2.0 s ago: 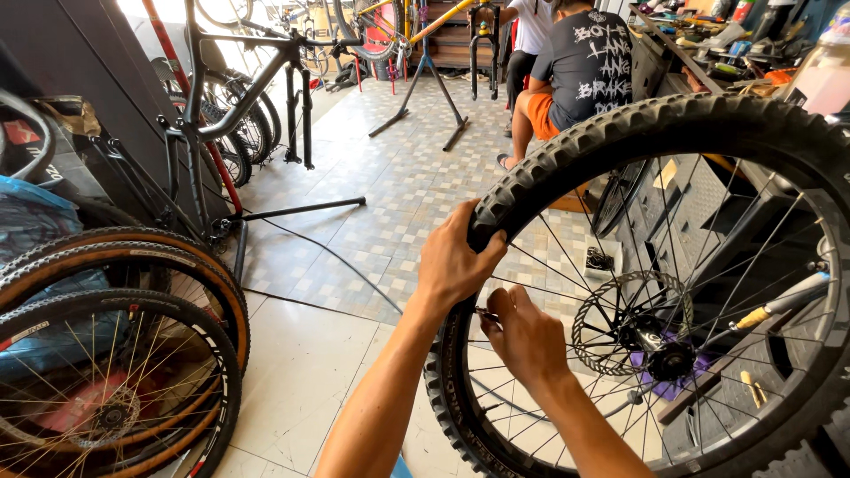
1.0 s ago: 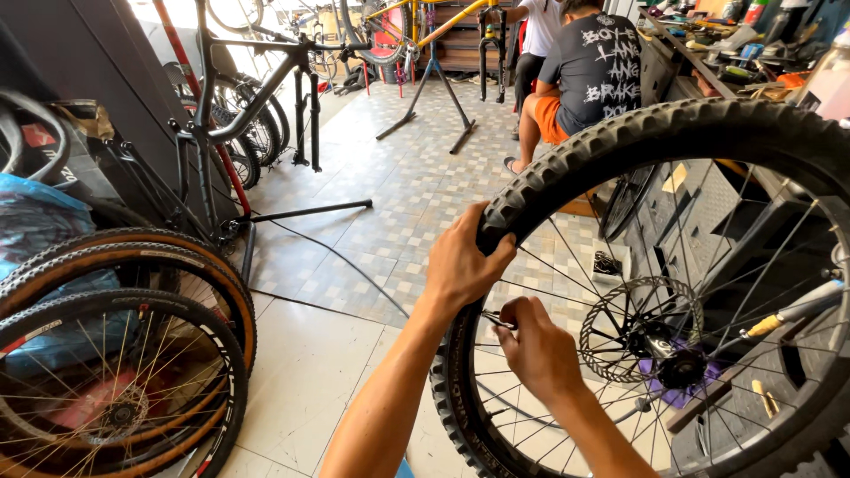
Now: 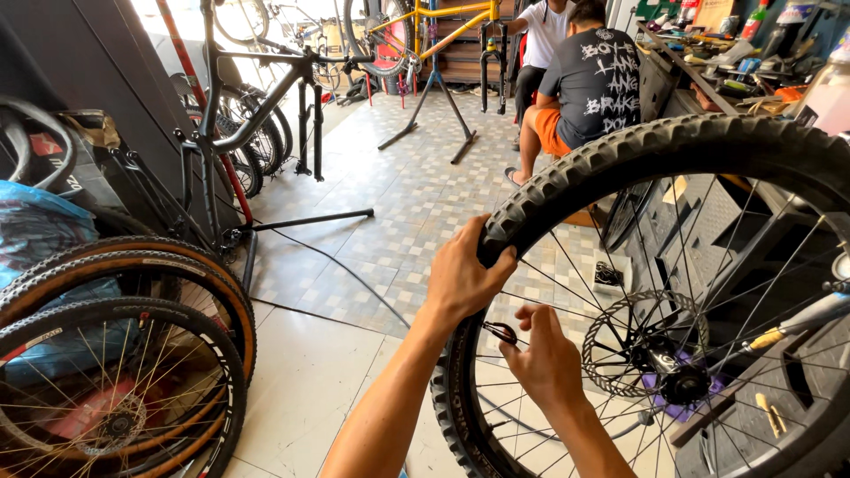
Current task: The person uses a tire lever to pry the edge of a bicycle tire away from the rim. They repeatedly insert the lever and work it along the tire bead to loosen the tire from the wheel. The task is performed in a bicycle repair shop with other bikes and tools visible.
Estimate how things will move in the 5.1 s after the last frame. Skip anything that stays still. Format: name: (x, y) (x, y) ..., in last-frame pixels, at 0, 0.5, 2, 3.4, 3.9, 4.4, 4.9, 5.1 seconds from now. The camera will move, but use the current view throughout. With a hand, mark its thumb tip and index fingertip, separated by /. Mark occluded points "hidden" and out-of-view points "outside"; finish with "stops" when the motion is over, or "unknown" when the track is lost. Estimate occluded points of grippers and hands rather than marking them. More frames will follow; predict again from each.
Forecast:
right hand: (500, 338)/(521, 318) (504, 336)/(508, 340) (495, 326)/(513, 328) (500, 338)/(508, 345) (496, 344)/(510, 335) (496, 325)/(516, 337) (490, 335)/(507, 333) (491, 334)/(505, 333)

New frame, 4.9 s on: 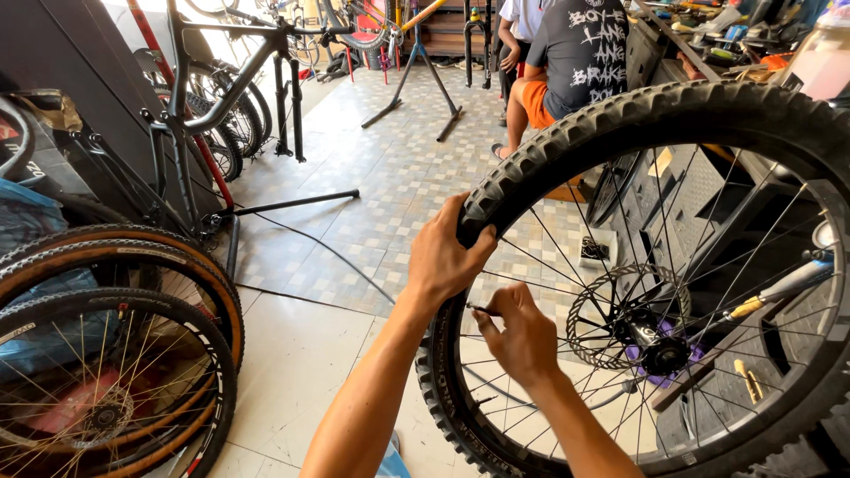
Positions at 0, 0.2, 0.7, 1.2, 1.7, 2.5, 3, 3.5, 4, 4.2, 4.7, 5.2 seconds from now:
right hand: (475, 314)/(492, 310) (475, 313)/(490, 311) (481, 315)/(485, 304) (482, 309)/(484, 306) (474, 317)/(485, 310) (475, 315)/(485, 315) (476, 314)/(487, 301) (476, 311)/(485, 308) (463, 320)/(483, 313) (478, 310)/(476, 309) (472, 316)/(490, 301) (492, 302)/(492, 297)

